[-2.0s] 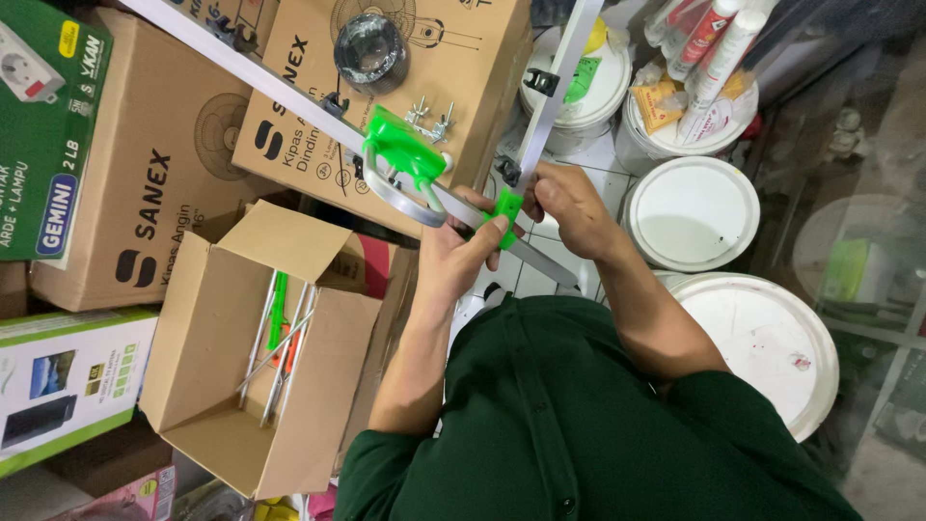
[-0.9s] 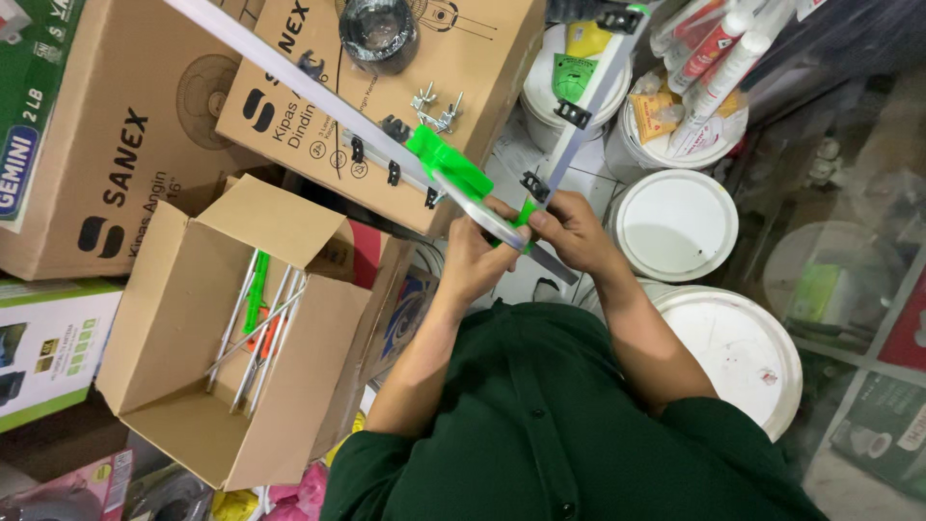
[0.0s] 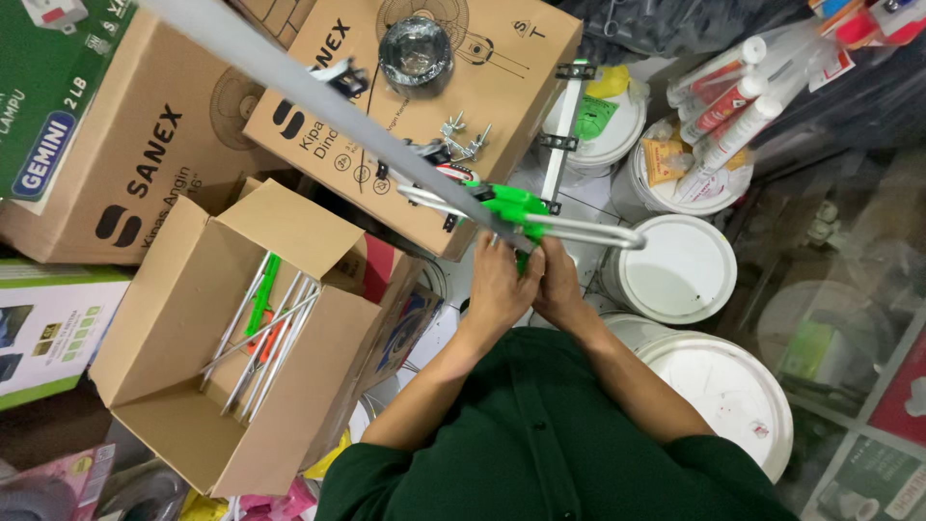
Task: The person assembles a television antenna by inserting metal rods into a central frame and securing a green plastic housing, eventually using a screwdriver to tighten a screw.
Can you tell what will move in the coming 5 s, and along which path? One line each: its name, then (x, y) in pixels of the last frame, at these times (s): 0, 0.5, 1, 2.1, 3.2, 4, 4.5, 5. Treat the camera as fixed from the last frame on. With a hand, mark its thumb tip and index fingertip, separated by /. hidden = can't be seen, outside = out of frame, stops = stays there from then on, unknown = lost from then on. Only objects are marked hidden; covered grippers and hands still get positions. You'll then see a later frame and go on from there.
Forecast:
TV antenna frame with green housing: (499, 210) (542, 184) (475, 166) (313, 178) (344, 145) (375, 142) (379, 149) (378, 149)
aluminium bar with black clips: (414, 191) (414, 191) (414, 191) (410, 194) (600, 205) (578, 239) (565, 246) (553, 228)
left hand: (543, 251)/(531, 228) (507, 240)/(525, 226) (496, 250)/(490, 214) (363, 251)/(364, 238) (396, 237)/(415, 224) (405, 237)/(421, 220) (404, 241)/(425, 223) (402, 247)/(421, 229)
right hand: (517, 261)/(534, 224) (524, 261)/(525, 224) (500, 260)/(520, 182) (451, 212)/(450, 202) (691, 212)/(687, 200) (690, 251)/(674, 237) (678, 261)/(664, 240) (605, 227)/(676, 132)

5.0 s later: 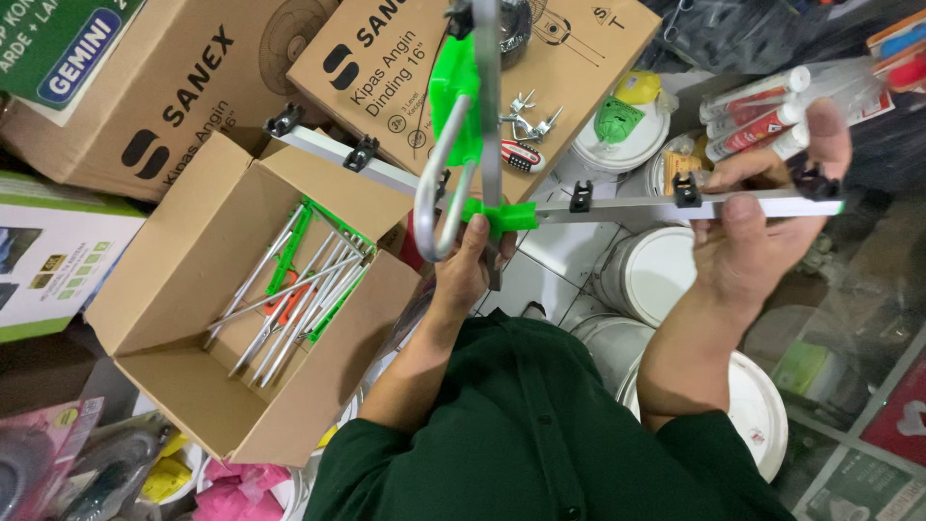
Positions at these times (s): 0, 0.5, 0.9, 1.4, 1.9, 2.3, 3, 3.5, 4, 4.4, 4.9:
TV antenna frame with green housing: (467, 116) (477, 108) (496, 101) (511, 103) (549, 115) (549, 115) (535, 112) (545, 103) (545, 98) (551, 65) (538, 46)
aluminium bar with black clips: (683, 208) (702, 193) (723, 213) (733, 207) (719, 142) (735, 171) (733, 227) (720, 185) (717, 176) (734, 147) (736, 118)
left hand: (477, 220)/(495, 205) (490, 210)/(500, 199) (519, 211)/(525, 195) (530, 212)/(538, 178) (539, 218)/(543, 203) (535, 221)/(539, 207) (536, 214)/(533, 193) (541, 213)/(546, 198) (540, 207)/(541, 187) (552, 191)/(556, 180) (550, 177)/(551, 169)
right hand: (737, 212)/(812, 129) (674, 206)/(709, 132) (684, 222)/(720, 169) (694, 217)/(725, 166) (634, 206)/(685, 148) (635, 210)/(671, 174) (623, 217)/(662, 201) (619, 209)/(651, 183) (613, 201)/(635, 177) (629, 180)/(639, 160) (629, 158)/(637, 131)

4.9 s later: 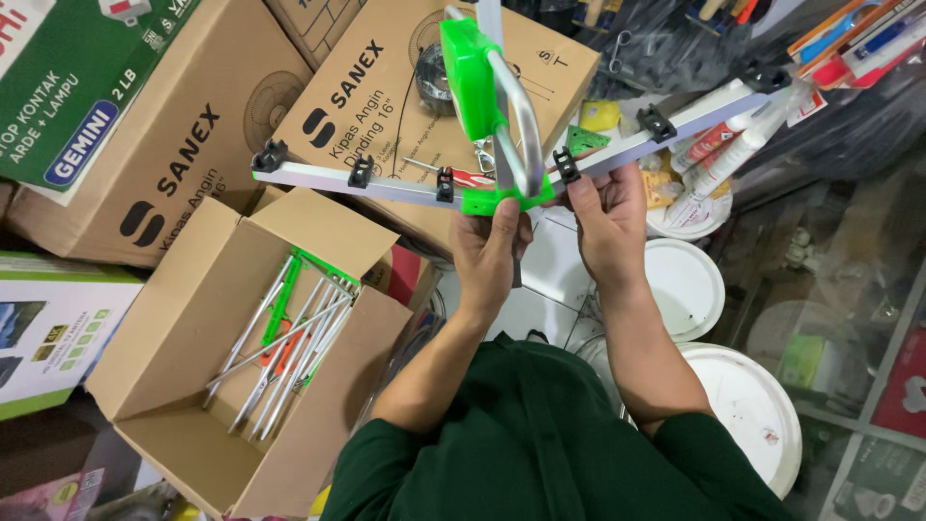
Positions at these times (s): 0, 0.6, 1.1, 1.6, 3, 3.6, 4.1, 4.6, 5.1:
TV antenna frame with green housing: (480, 90) (469, 87) (485, 120) (475, 148) (456, 146) (450, 140) stops
aluminium bar with black clips: (661, 133) (657, 122) (665, 141) (652, 158) (624, 155) (610, 145) stops
left hand: (508, 202)/(510, 196) (506, 202)/(508, 200) (519, 229)/(521, 221) (518, 246)/(520, 239) (523, 239)/(502, 234) (512, 233)/(491, 231) stops
right hand: (577, 178)/(582, 153) (562, 192)/(568, 144) (569, 211)/(578, 164) (559, 239)/(552, 227) (570, 198)/(569, 173) (577, 202)/(581, 172) (563, 191)/(549, 185) (562, 192)/(547, 185) (576, 199)/(553, 183)

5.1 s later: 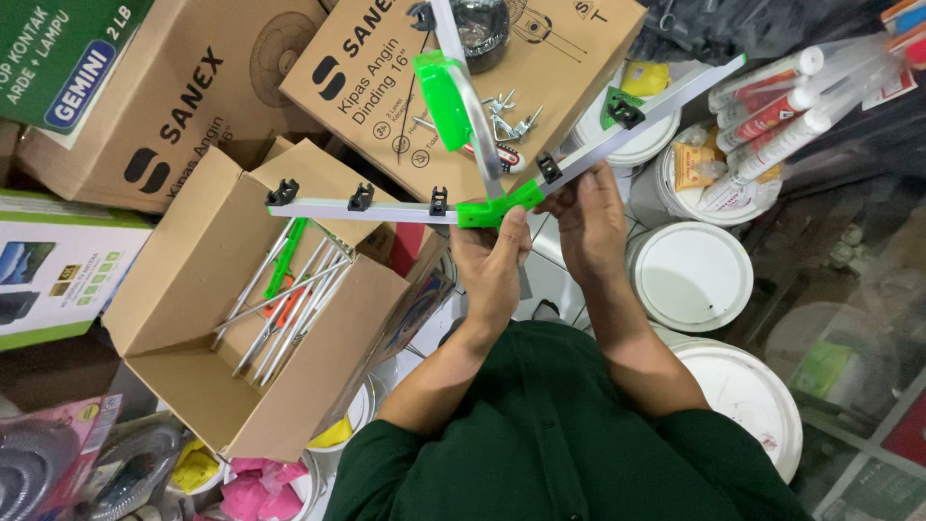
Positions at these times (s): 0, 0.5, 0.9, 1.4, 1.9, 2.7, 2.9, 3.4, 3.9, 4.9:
right hand: (588, 177)/(566, 158) (576, 167)/(572, 148) (576, 168)/(573, 152) (579, 166)/(573, 157) (583, 163)/(574, 154) (576, 166)/(570, 156) (578, 164)/(570, 153) (585, 162)/(581, 152) (583, 167)/(578, 151) (592, 186)/(572, 180)

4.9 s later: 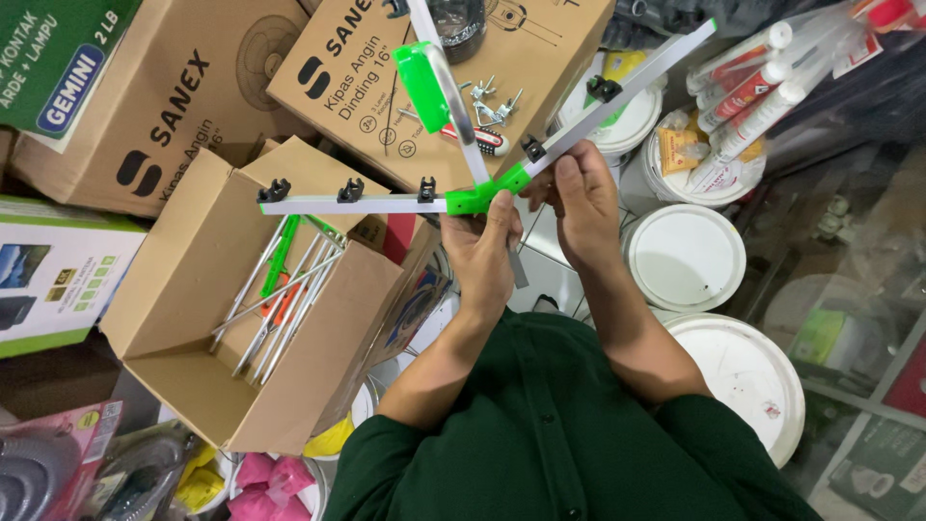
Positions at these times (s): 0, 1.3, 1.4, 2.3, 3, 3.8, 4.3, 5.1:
TV antenna frame with green housing: (437, 91) (445, 105) (449, 105) (443, 118) (461, 122) (422, 147) (448, 167) (427, 183)
aluminium bar with black clips: (612, 98) (617, 105) (621, 103) (622, 124) (611, 118) (542, 140) (539, 150) (527, 155)
left hand: (501, 195)/(487, 194) (482, 211)/(487, 196) (485, 211)/(485, 195) (486, 212)/(491, 199) (520, 203)/(515, 185) (471, 214)/(462, 209) (477, 229)/(459, 234) (477, 246)/(464, 243)
right hand: (569, 160)/(549, 156) (536, 187)/(526, 179) (538, 182)/(531, 179) (525, 202)/(530, 185) (538, 194)/(534, 178) (520, 197)/(521, 190) (543, 186)/(512, 186) (507, 204)/(477, 192)

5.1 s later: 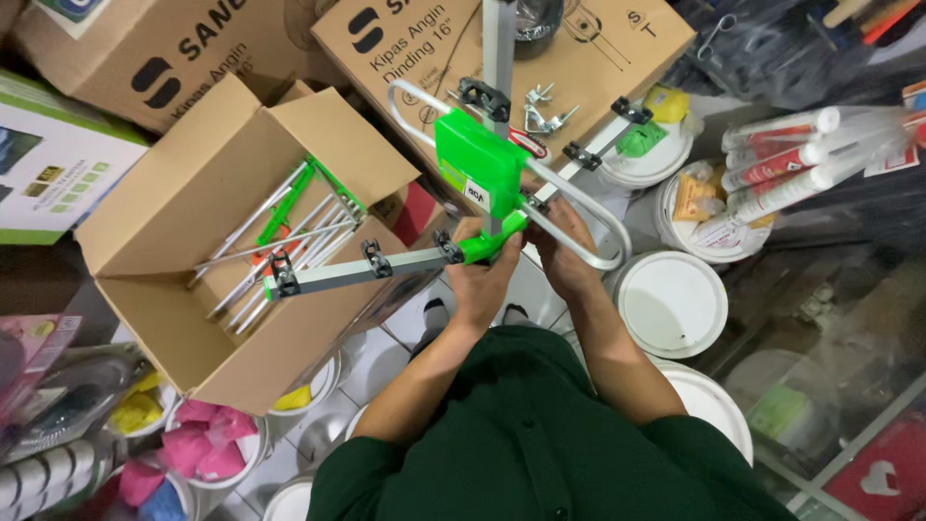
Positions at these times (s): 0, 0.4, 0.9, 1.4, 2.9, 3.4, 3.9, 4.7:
TV antenna frame with green housing: (482, 162) (425, 135) (352, 119) (401, 201) (440, 138) (463, 127) (478, 125) (479, 129)
aluminium bar with black clips: (583, 159) (543, 134) (480, 127) (499, 223) (532, 218) (545, 213) (522, 208) (511, 204)
left hand: (518, 234)/(507, 228) (456, 215)/(442, 208) (412, 206)/(399, 192) (432, 285)/(423, 281) (452, 229)/(451, 227) (469, 221)/(475, 213) (475, 223)/(477, 213) (467, 241)/(450, 213)
right hand: (553, 201)/(523, 184) (524, 206)/(508, 192) (458, 226)/(461, 203) (475, 250)/(499, 224) (498, 222)/(512, 204) (516, 216)/(527, 202) (509, 219)/(520, 199) (483, 245)/(515, 218)

